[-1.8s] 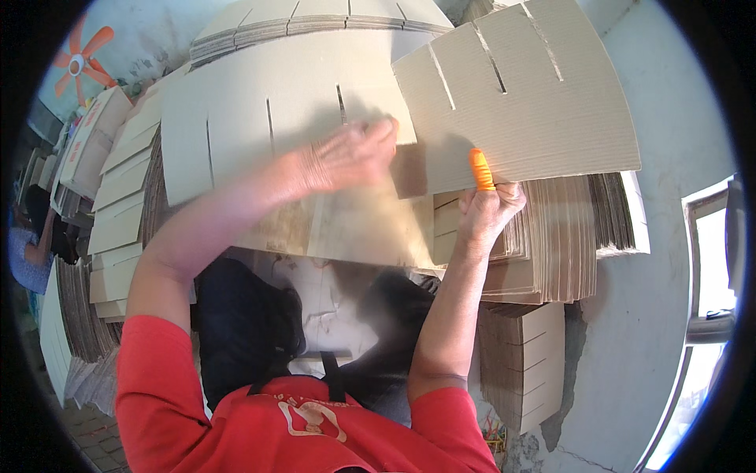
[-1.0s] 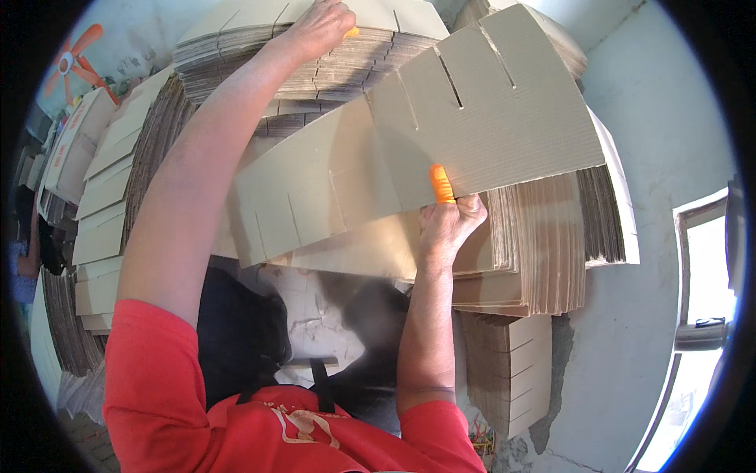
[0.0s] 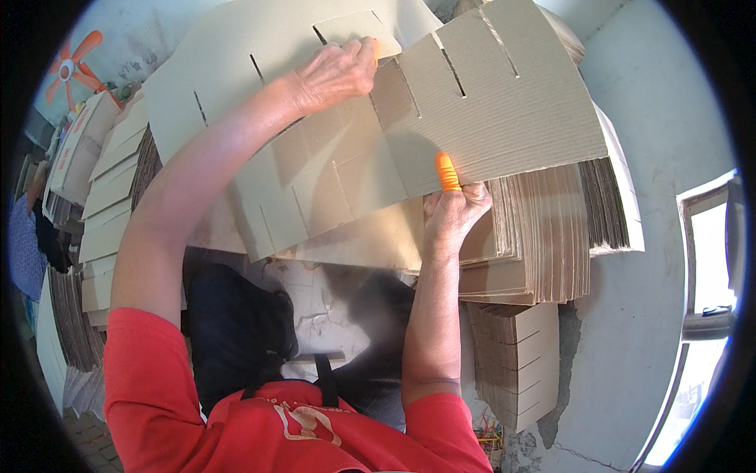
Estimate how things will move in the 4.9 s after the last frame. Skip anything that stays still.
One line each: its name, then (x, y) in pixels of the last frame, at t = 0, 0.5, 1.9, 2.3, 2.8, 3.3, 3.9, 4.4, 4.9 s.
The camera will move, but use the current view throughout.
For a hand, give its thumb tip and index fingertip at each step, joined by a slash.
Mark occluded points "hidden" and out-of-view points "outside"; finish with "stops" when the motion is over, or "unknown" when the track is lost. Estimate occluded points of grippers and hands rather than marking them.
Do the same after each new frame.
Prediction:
short slotted cardboard sheet: (488, 101) (488, 99) (462, 116) (460, 110) (437, 112) (434, 109) (455, 115) (440, 114) (419, 113)
long slotted cardboard sheet: (278, 53) (281, 64) (317, 162) (309, 171) hidden hidden hidden hidden hidden
long slotted cardboard sheet: hidden hidden (291, 25) (286, 52) (286, 161) (316, 176) (331, 173) (324, 199) (316, 231)
long slotted cardboard sheet: hidden hidden hidden hidden (308, 17) (301, 19) (299, 40) (294, 85) (265, 146)
left hand: (345, 70)/(348, 63) (342, 95)/(350, 81) (359, 27)/(363, 13) (354, 87)/(367, 74) (371, 212)/(379, 193) (333, 27)/(335, 13) (354, 57)/(368, 46) (349, 101)/(367, 85) (358, 151)/(377, 136)
right hand: (442, 166)/(442, 158) (451, 171)/(443, 155) (446, 174)/(435, 161) (439, 181)/(430, 166) (426, 181)/(430, 171) (439, 180)/(428, 176) (457, 168)/(446, 176) (437, 177)/(484, 135) (438, 174)/(452, 124)

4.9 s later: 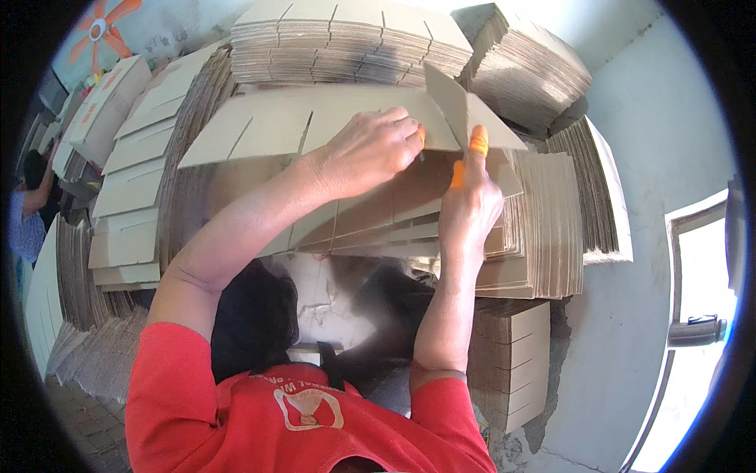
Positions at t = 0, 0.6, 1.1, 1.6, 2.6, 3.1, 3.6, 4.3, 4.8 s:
short slotted cardboard sheet: (455, 118) (420, 175) (413, 187) (421, 179) (418, 177) (407, 172) (417, 207) (428, 254) (428, 254)
long slotted cardboard sheet: hidden (341, 233) (330, 203) (344, 207) (340, 204) (334, 219) (329, 226) stops
long slotted cardboard sheet: hidden (343, 199) (335, 169) (352, 170) (345, 172) (323, 176) (311, 173) (301, 170) (300, 170)
long slotted cardboard sheet: (354, 207) (345, 167) (337, 147) (354, 146) (328, 148) (316, 151) (310, 150) (298, 146) (297, 146)
long slotted cardboard sheet: (337, 121) (320, 141) (337, 127) (356, 126) (319, 123) (312, 125) (302, 125) (289, 122) (287, 119)
short slotted cardboard sheet: hidden (479, 186) (479, 186) (479, 186) (482, 166) (492, 133) (430, 147) (398, 152) (386, 164)
left hand: (402, 142)/(420, 132) (277, 233)/(267, 180) (249, 175)/(263, 148) (281, 124)/(282, 109) (330, 191)/(335, 170) (335, 202)/(334, 192) (340, 209)/(334, 203) stops
right hand: (465, 170)/(481, 130) (438, 131)/(452, 110) (423, 228)/(430, 200) (444, 227)/(443, 196) (519, 195)/(526, 195) (563, 178)/(572, 159) (498, 176)/(504, 145) (456, 158)/(454, 131) (425, 176)/(424, 149)

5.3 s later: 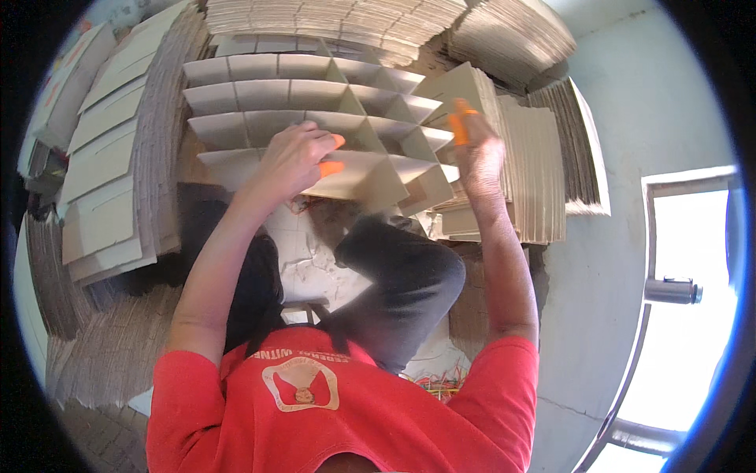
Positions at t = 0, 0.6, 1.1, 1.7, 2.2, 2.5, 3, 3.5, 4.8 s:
short slotted cardboard sheet: (416, 132) (416, 136) (417, 133) (427, 196) (427, 195) (421, 197) (417, 156) (413, 118) (426, 198)
long slotted cardboard sheet: (325, 175) (326, 172) (323, 175) (298, 177) (297, 176) (298, 175) (298, 176) (303, 174) (286, 171)
long slotted cardboard sheet: (313, 124) (322, 127) (316, 128) (281, 126) (277, 123) (278, 117) (278, 120) (281, 116) (276, 130)
long slotted cardboard sheet: (307, 96) (318, 97) (310, 95) (269, 94) (267, 92) (266, 86) (268, 92) (269, 87) (267, 96)
long slotted cardboard sheet: (301, 67) (311, 68) (302, 67) (257, 66) (256, 64) (255, 59) (256, 65) (257, 60) (255, 67)
short slotted cardboard sheet: (366, 132) (368, 133) (370, 135) (381, 195) (381, 196) (382, 192) (371, 146) (361, 103) (377, 193)
short slotted cardboard sheet: (455, 118) (469, 126) (561, 76) (368, 75) (356, 83) (347, 83) (331, 101) (317, 112) (327, 178)
short slotted cardboard sheet: hidden hidden (463, 125) (463, 125) (463, 125) (463, 125) (463, 125) (463, 125) (388, 66)
left hand: (337, 162)/(338, 142) (298, 159)/(300, 127) (293, 168)/(292, 138) (287, 160)/(290, 154) (284, 157)/(288, 151) (282, 155)/(289, 151) (282, 159)/(293, 152) (292, 154)/(294, 148) (252, 159)/(250, 145)
right hand: (450, 127)/(458, 110) (501, 156)/(508, 161) (571, 146)/(587, 136) (437, 141)/(455, 68) (428, 130)/(437, 66) (409, 126)/(418, 62) (374, 145)/(378, 92) (338, 157)/(328, 115) (462, 106)/(509, 52)

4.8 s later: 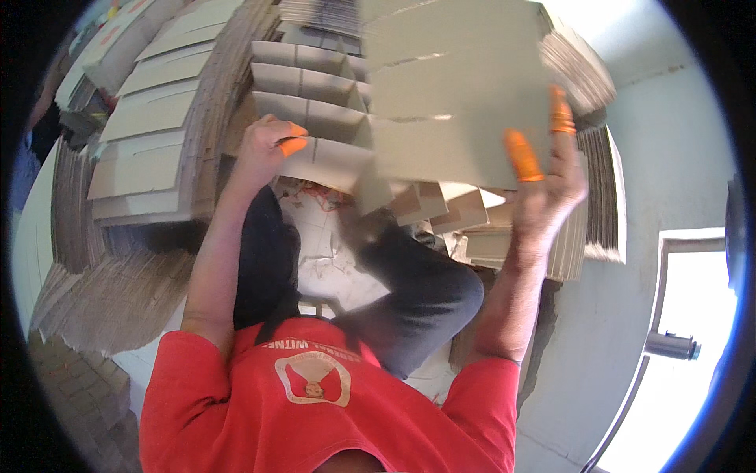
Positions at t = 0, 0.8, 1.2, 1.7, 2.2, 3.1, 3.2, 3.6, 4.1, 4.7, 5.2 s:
short slotted cardboard sheet: (461, 213) hidden hidden hidden (451, 126) (445, 157) hidden hidden hidden hidden hidden
long slotted cardboard sheet: (333, 163) (311, 168) (307, 168) (305, 168) (304, 170) (366, 170) hidden hidden hidden hidden hidden
long slotted cardboard sheet: (331, 123) (286, 107) (285, 106) (286, 105) (287, 103) (372, 140) hidden hidden hidden hidden hidden
long slotted cardboard sheet: (327, 89) (279, 79) (278, 77) (279, 78) (279, 76) (372, 115) hidden hidden hidden hidden hidden
long slotted cardboard sheet: (321, 59) (271, 53) (271, 50) (272, 52) (271, 52) (369, 88) hidden hidden hidden hidden hidden
short slotted cardboard sheet: (416, 201) hidden hidden hidden (413, 112) (408, 140) hidden hidden hidden hidden hidden
short slotted cardboard sheet: (371, 177) hidden hidden hidden (363, 82) (375, 128) hidden hidden hidden hidden hidden
short slotted cardboard sheet: (455, 83) (351, 77) (340, 80) (330, 88) (314, 94) (335, 119) hidden hidden hidden hidden hidden
assembled cardboard divider grid: hidden hidden hidden hidden hidden (378, 133) (374, 150) (508, 82) (128, 30) (163, 71) (163, 71)
short slotted cardboard sheet: hidden (502, 162) (502, 162) (502, 162) (502, 162) (502, 162) (502, 162) (502, 162) (502, 162) (580, 139) (612, 133)
left hand: (302, 146)/(303, 132) (306, 142)/(304, 134) (306, 145)/(304, 136) (305, 141)/(304, 132) (303, 138)/(307, 131) (302, 125)/(358, 83) (318, 122)/(372, 104) (405, 28)/(401, 9) outside (235, 27)/(227, 28) (434, 4)/outside
right hand: (512, 132)/(559, 90) (397, 111)/(414, 55) (388, 114)/(405, 59) (365, 119)/(373, 67) (340, 132)/(336, 90) (388, 162)/(390, 153) (373, 191)/(377, 180) (510, 251)/(536, 231) (509, 189)/(525, 174) (557, 199)/(565, 205) (567, 173)/(559, 165)

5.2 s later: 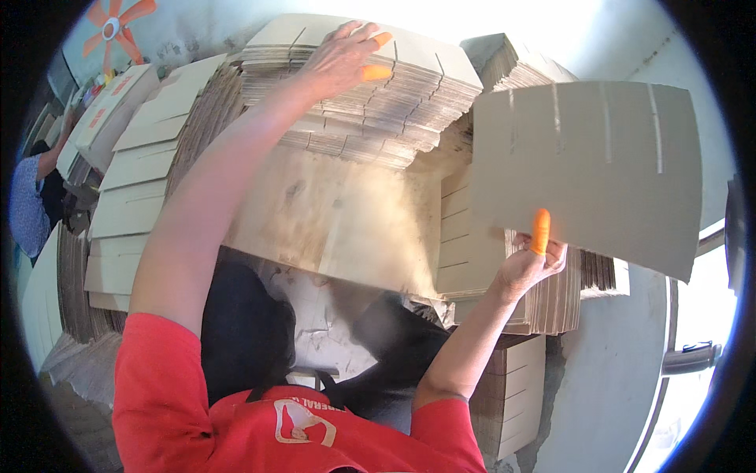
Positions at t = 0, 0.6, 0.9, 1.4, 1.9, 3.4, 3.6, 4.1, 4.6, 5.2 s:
short slotted cardboard sheet: (585, 171) (515, 165) (516, 167) (529, 164) (522, 165) (497, 153) (502, 157) (503, 156) (508, 163) (488, 163)
long slotted cardboard sheet: (360, 45) (370, 47) (367, 46) (350, 83) (345, 92) (354, 200) (357, 195) (358, 198) (353, 234) hidden
long slotted cardboard sheet: hidden hidden hidden hidden hidden (336, 52) (338, 67) (329, 77) (341, 130) (362, 193)
left hand: (377, 70)/(382, 37) (391, 54)/(391, 56) (404, 59)/(423, 50) (389, 109)/(391, 104) (374, 125)/(390, 114) (394, 68)/(402, 57) (398, 79)/(411, 71) (376, 110)/(386, 99) (389, 176)/(396, 165) (425, 93)/(421, 59)
right hand: (541, 228)/(532, 221) (503, 224)/(497, 221) (505, 222)/(500, 210) (503, 218)/(496, 202) (490, 213)/(487, 201) (449, 217)/(453, 197) (450, 220)/(456, 199) (451, 216)/(451, 199) (475, 213)/(475, 205) (465, 223)/(460, 201)

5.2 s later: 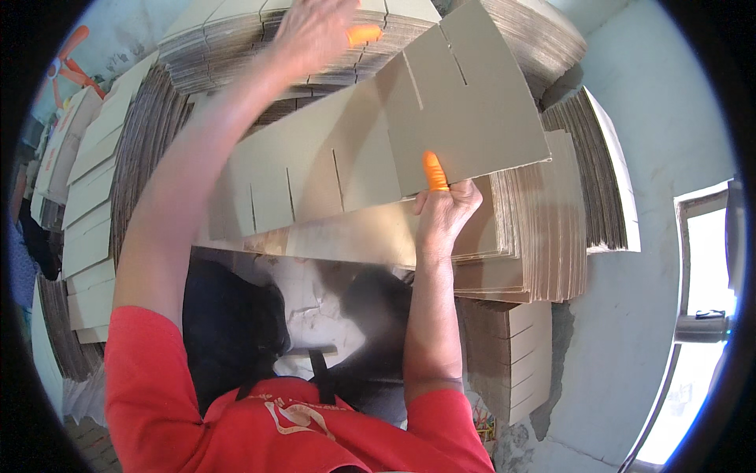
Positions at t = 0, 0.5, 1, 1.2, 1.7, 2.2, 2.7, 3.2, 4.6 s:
short slotted cardboard sheet: (461, 104) (452, 105) (463, 103) (464, 100) (444, 111) (433, 107) (440, 105) (434, 104) (388, 183)
long slotted cardboard sheet: (310, 163) (303, 165) (301, 166) (308, 185) hidden hidden hidden hidden (290, 177)
long slotted cardboard sheet: (266, 9) (261, 12) (280, 33) (287, 67) (294, 154) (315, 168) (313, 166) (310, 213) (268, 152)
long slotted cardboard sheet: hidden hidden hidden hidden hidden (261, 17) (257, 32) (293, 98) (270, 122)
left hand: (367, 32)/outside (335, 8)/(341, 4) (333, 63)/(352, 51) (346, 111)/(359, 98) (376, 184)/(383, 134) (333, 11)/(335, 6) (340, 32)/(345, 21) (353, 133)/(372, 115) (267, 209)/(262, 202)
right hand: (441, 179)/(430, 154) (424, 187)/(422, 157) (431, 171)/(423, 153) (425, 177)/(421, 153) (428, 187)/(433, 177) (439, 180)/(427, 182) (429, 178)/(431, 173) (418, 167)/(471, 129) (429, 221)/(438, 184)

